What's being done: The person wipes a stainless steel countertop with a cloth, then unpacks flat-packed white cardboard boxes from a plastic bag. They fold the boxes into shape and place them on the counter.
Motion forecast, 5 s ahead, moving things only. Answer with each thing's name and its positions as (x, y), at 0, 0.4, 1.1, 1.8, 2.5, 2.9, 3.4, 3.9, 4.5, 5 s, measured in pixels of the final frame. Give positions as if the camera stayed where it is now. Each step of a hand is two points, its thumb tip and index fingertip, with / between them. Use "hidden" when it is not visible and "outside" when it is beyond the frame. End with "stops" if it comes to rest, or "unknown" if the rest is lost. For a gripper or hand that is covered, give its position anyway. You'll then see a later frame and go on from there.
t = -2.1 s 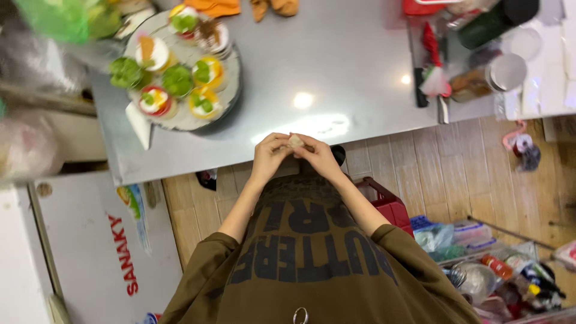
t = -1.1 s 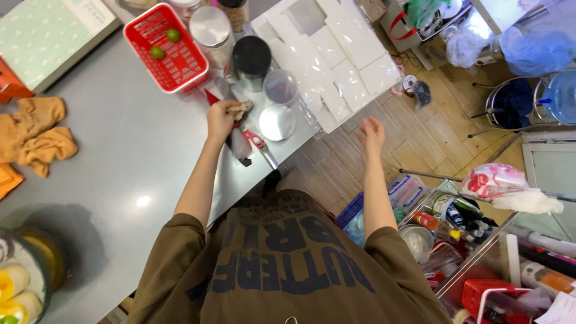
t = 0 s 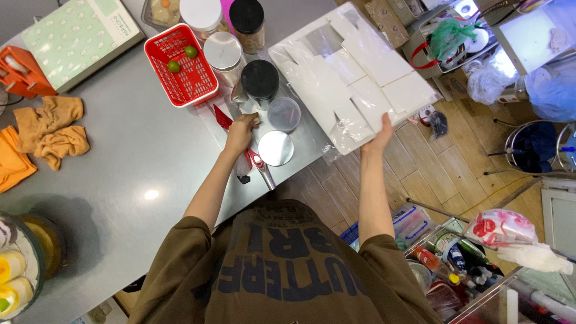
clear plastic bag of flat white boxes: (353, 76) (398, 83) (268, 107) (196, 184) (232, 207) (166, 184) (125, 206) (153, 188) (159, 188) (162, 185)
crumpled tan cloth: (51, 131) (51, 131) (51, 131) (51, 131) (5, 133) (9, 159) stops
left hand: (250, 122)/(257, 113) (258, 124)/(254, 124) (200, 164)/(202, 142) (119, 176)/(94, 163) (95, 140)/(69, 125) (91, 219)/(97, 197) (79, 234)/(82, 225) (166, 247)/(152, 236) (156, 256)/(140, 250) (151, 254)/(141, 256)
right hand: (386, 115)/(383, 108) (439, 138)/(428, 115) (300, 193)/(278, 161) (235, 221)/(239, 203) (263, 268)/(277, 241) (213, 205)/(223, 188) (164, 210)/(150, 205) (193, 200)/(170, 191) (188, 212)/(170, 182) (145, 235)/(126, 236)

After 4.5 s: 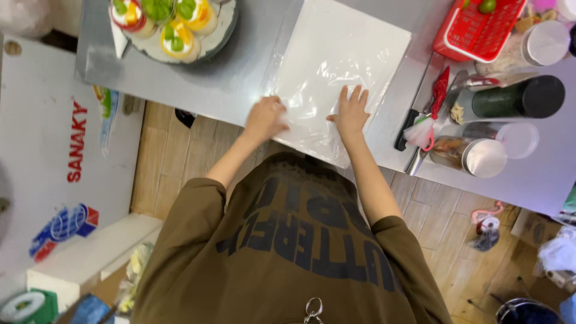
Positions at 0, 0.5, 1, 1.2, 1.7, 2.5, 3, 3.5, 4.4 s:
left hand: (285, 129)/(282, 112) (273, 120)/(264, 114) (270, 128)/(266, 126) (275, 129)/(267, 116) (289, 135)/(285, 134) (321, 139)/(314, 135) (318, 143)/(318, 134) (343, 142)/(337, 139) (293, 157)/(316, 145)
right hand: (327, 120)/(345, 86) (287, 103)/(275, 89) (275, 93)/(264, 83) (280, 92)/(265, 82) (283, 103)/(267, 82) (322, 121)/(331, 84) (319, 113)/(332, 76) (321, 119)/(330, 82) (365, 155)/(368, 149)

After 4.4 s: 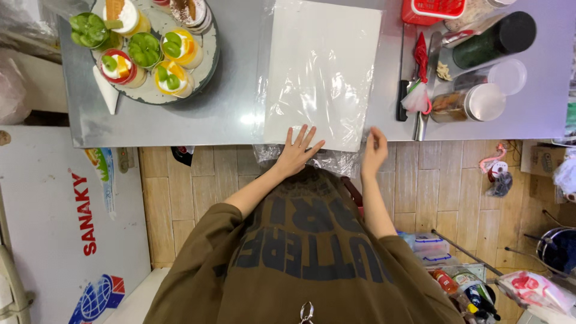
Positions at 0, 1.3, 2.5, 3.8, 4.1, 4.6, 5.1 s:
clear plastic bag of flat white boxes: (320, 83) (323, 97) (312, 70) (316, 78) stops
left hand: (304, 159)/(324, 139) (246, 92)/(257, 86) (266, 141)/(279, 159) (278, 156)/(277, 142) (286, 159)/(294, 144) (300, 159)/(306, 155) (288, 133)/(268, 109)
right hand: (371, 135)/(373, 129) (379, 96)/(358, 73) (305, 58)/(300, 40) (311, 138)/(314, 136) (312, 141)/(313, 139) (312, 143)/(312, 140) (286, 178)/(281, 170)

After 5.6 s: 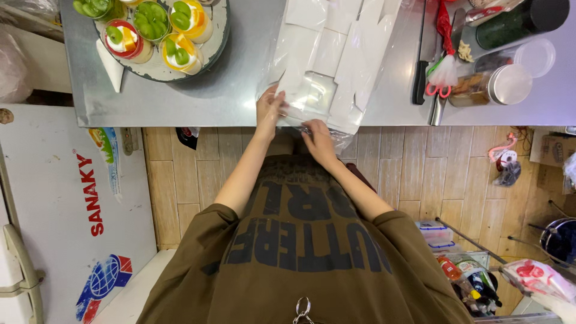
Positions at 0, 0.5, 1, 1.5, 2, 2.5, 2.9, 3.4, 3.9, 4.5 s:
clear plastic bag of flat white boxes: (335, 61) (329, 61) (332, 57) (332, 56) (337, 50) (343, 44) (361, 36) (355, 32) stops
left hand: (282, 94)/(282, 87) (283, 104)/(269, 87) (288, 102)/(276, 87) (285, 110)/(278, 95) (284, 84)/(285, 75) (294, 73)/(276, 70) (334, 70)/(336, 69) (326, 76)/(324, 70) (328, 77)/(324, 72) (332, 79)/(332, 74)
right hand: (303, 134)/(305, 123) (341, 128)/(343, 129) (359, 125)/(368, 122) (342, 115)/(348, 110) (352, 102)/(361, 93) (364, 86)/(370, 76) (348, 94)/(350, 85) (352, 88)/(344, 81) (358, 76)/(352, 73) (366, 73)/(349, 86)

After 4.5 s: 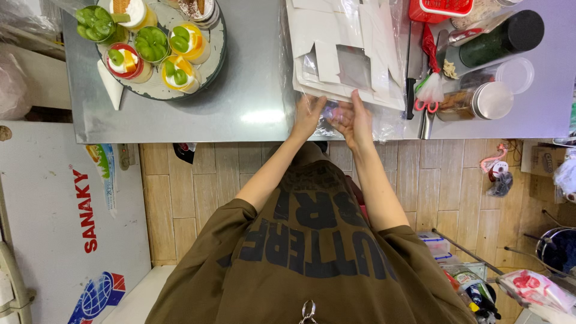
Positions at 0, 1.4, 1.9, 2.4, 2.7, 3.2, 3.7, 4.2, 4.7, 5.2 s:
clear plastic bag of flat white boxes: (344, 52) (343, 35) (343, 35) (343, 35) (343, 35) (343, 35) (378, 23) (366, 30) (354, 41) (347, 51)
flat white die-cut box sheets: hidden (330, 156) (413, 158) outside outside outside outside (527, 58) stops
left hand: (324, 98)/(324, 92) (319, 174)/(321, 168) (305, 213)/(320, 192) (391, 176)/(402, 158) (430, 164)/(453, 141) (377, 112)/(385, 91) (352, 119)/(363, 85) (323, 94)/(323, 89) (319, 99)/(317, 96) (322, 126)/(324, 118)
right hand: (356, 92)/(340, 103) (335, 118)/(328, 103) (474, 134)/(459, 117) (534, 178)/(547, 165) outside outside (562, 54)/(566, 43) (489, 94)/(488, 90) (328, 124)/(323, 126) (360, 124)/(356, 126)

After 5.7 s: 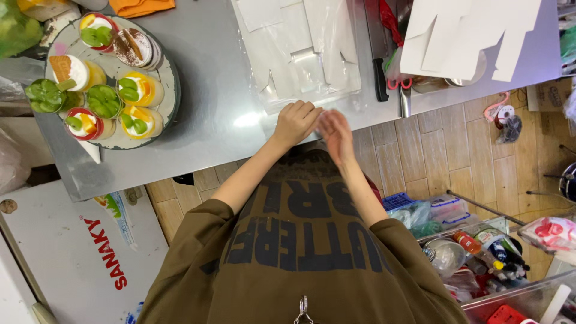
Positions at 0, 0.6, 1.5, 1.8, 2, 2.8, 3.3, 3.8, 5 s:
clear plastic bag of flat white boxes: (299, 54) (293, 31) (291, 30) (281, 46) stops
rubber-banded stack of white cards: hidden hidden (344, 130) (387, 162) (368, 126) (291, 102) (299, 91) (291, 90) (232, 45)
left hand: (318, 116)/(319, 110) (325, 108)/(327, 103) (325, 101)/(323, 100) (335, 109)/(338, 93) (303, 97)/(308, 89) (292, 141)/(291, 115) (297, 137)/(296, 112) (297, 139)/(291, 110) (246, 91)/(251, 88)
right hand: (337, 122)/(333, 111) (304, 30)/(300, 38) (376, 143)/(376, 126) (456, 175)/(451, 154) (442, 134)/(456, 119) (291, 132)/(306, 91) (294, 131)/(311, 93) (294, 134)/(305, 93) (362, 153)/(353, 139)

